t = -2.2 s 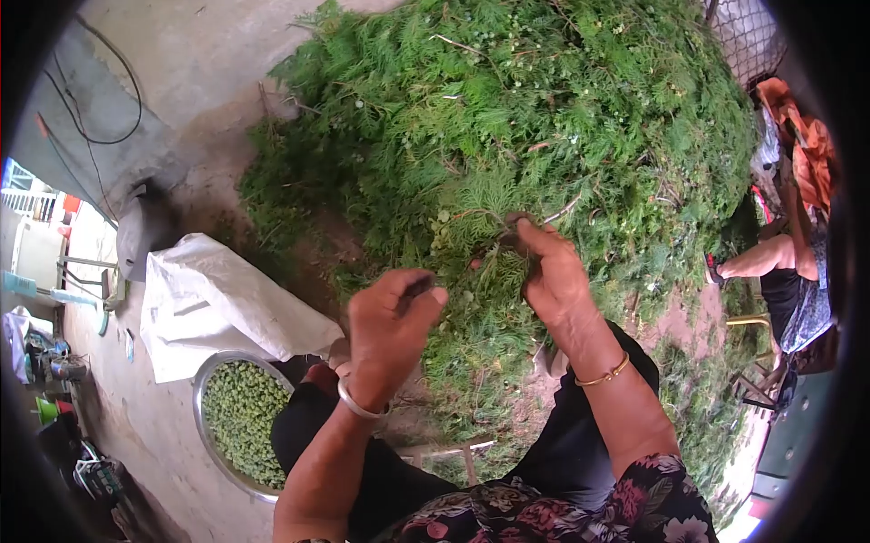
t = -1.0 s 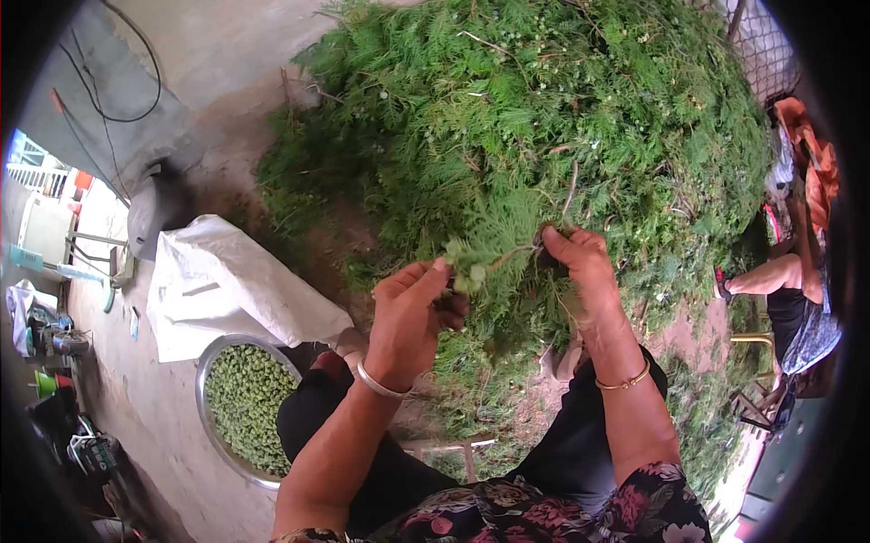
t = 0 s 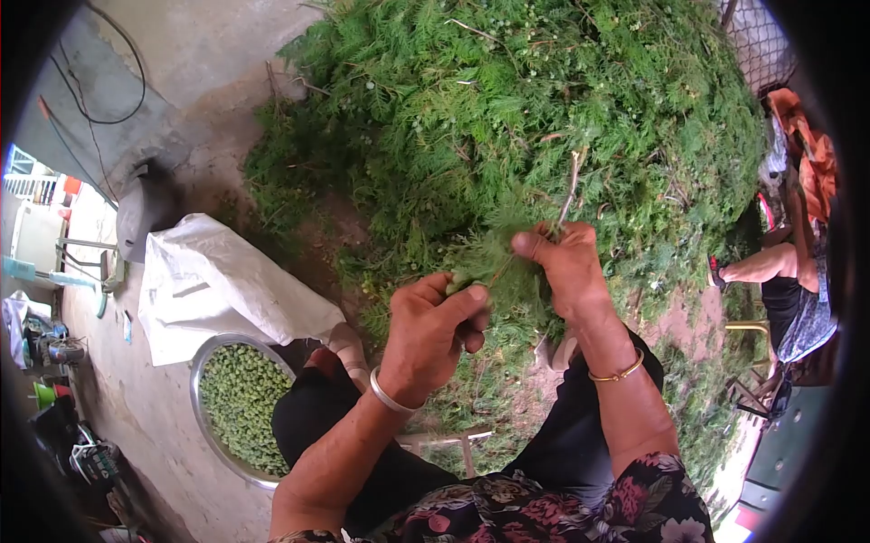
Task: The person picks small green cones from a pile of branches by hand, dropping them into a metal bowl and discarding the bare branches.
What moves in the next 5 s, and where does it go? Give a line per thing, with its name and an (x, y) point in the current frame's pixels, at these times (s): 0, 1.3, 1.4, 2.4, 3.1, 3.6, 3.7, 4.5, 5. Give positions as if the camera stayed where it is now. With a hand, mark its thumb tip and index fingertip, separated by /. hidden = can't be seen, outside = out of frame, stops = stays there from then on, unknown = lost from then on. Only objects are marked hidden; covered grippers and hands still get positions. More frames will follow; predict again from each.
leafy cypress branch: (511, 255) (514, 257) (535, 236) (542, 242) (511, 251) (540, 240) (537, 244) (529, 279) (519, 278)
handful of small green cones: hidden hidden hidden hidden hidden (469, 250) (466, 257) (454, 276) (449, 280)
left hand: (480, 290)/(477, 291) (469, 304)/(456, 288) (448, 304)/(445, 292) (467, 290)/(470, 302) (508, 299)/(505, 307) (519, 329)/(521, 332) (513, 318)/(513, 324) (417, 258)/(421, 268) (486, 299)/(458, 267)
right hand: (518, 233)/(528, 237) (515, 228)/(530, 232) (537, 211)/(546, 217) (577, 194)/(563, 200) (546, 215)/(518, 218) (588, 197)/(562, 197) (584, 198)/(557, 201) (583, 211)/(561, 261) (577, 212)/(549, 253)

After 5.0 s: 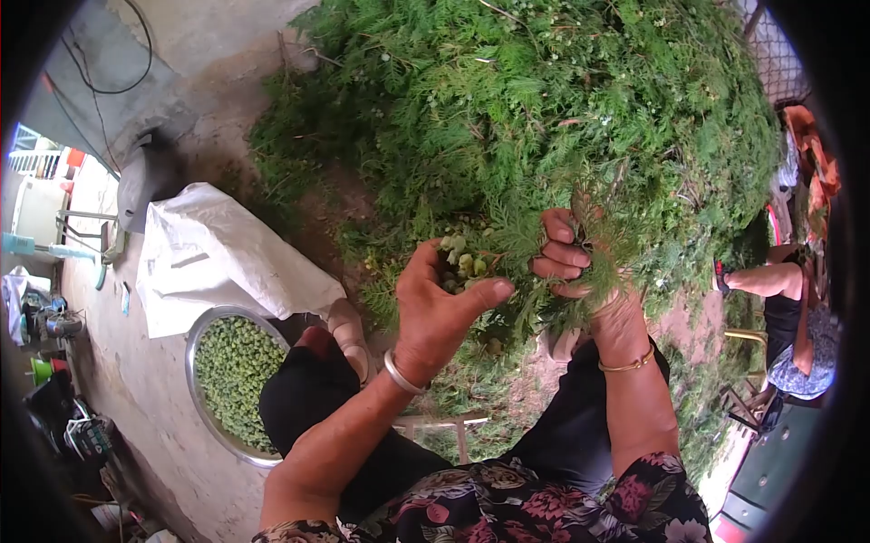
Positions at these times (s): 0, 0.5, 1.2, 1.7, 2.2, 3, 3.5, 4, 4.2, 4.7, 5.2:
leafy cypress branch: (537, 261) (526, 269) (517, 286) (556, 286) (572, 306) (552, 319) (537, 324) (519, 337) (513, 344) (528, 302) (516, 283)
handful of small green cones: (464, 258) (448, 241) (428, 242) (249, 287) hidden hidden hidden hidden hidden hidden hidden
left hand: (501, 281)/(473, 245) (478, 258)/(449, 227) (438, 237)/(431, 232) (231, 255)/(247, 251) (206, 340)/(199, 332) (483, 311)/(490, 306) (458, 279)/(459, 285) (440, 229)/(448, 232) (451, 230)/(456, 229) (371, 223)/(388, 222) (471, 278)/(450, 253)
right hand: (601, 197)/(570, 237) (559, 208)/(550, 258) (531, 222)/(530, 274) (603, 210)/(585, 256) (604, 221)/(595, 279) (591, 248)/(589, 290) (562, 262)/(558, 299) (525, 321)/(531, 354) (501, 328)/(528, 364) (581, 252)/(566, 285) (544, 211)/(542, 268)

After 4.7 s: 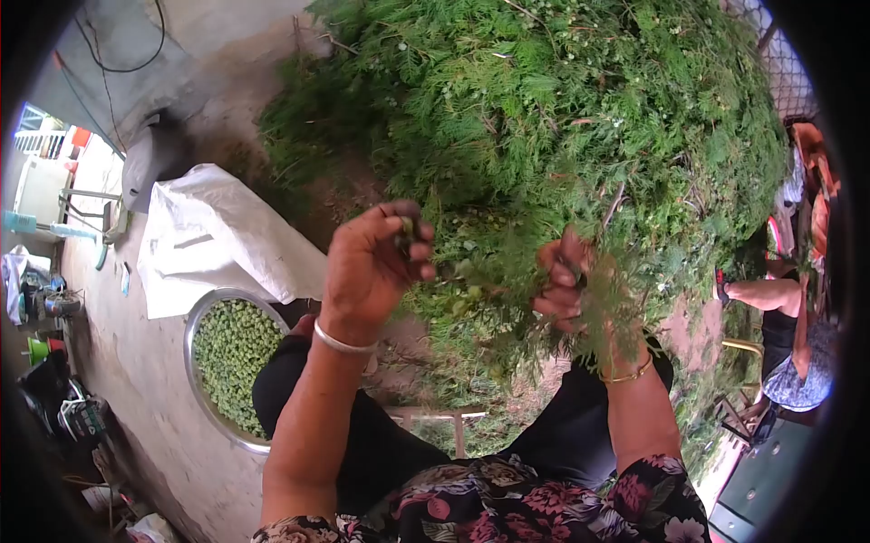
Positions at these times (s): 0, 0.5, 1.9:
leafy cypress branch: (541, 292) (529, 273) (554, 299)
left hand: (389, 205)/(406, 206) (486, 266)/(464, 241) (481, 274)/(491, 277)
right hand: (596, 245)/(579, 277) (560, 204)/(555, 260) (582, 225)/(586, 284)

